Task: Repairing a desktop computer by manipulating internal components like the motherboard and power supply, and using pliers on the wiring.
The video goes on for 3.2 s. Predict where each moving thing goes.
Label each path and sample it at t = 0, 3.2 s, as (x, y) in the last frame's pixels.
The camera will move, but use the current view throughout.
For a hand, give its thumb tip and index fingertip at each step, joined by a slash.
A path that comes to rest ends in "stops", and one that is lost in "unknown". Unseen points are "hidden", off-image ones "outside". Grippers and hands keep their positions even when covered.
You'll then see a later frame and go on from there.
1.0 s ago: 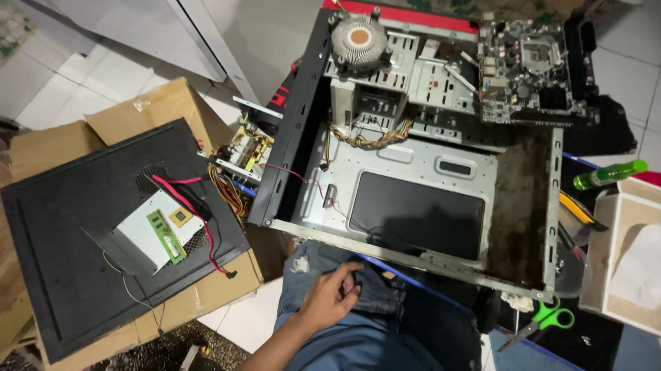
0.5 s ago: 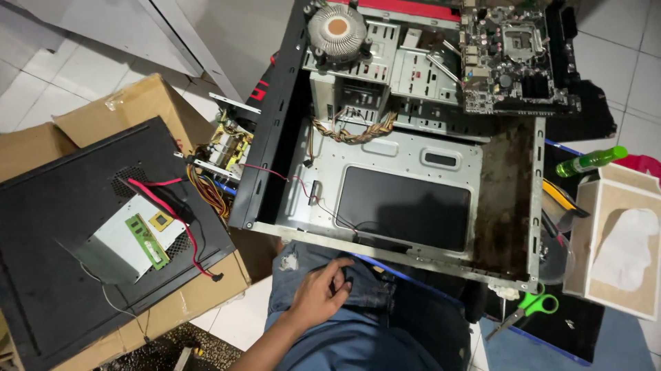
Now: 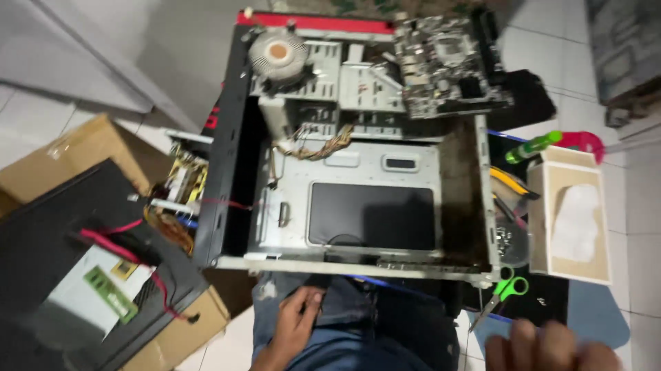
left hand: (317, 296)/(324, 296) (181, 206)/(183, 202)

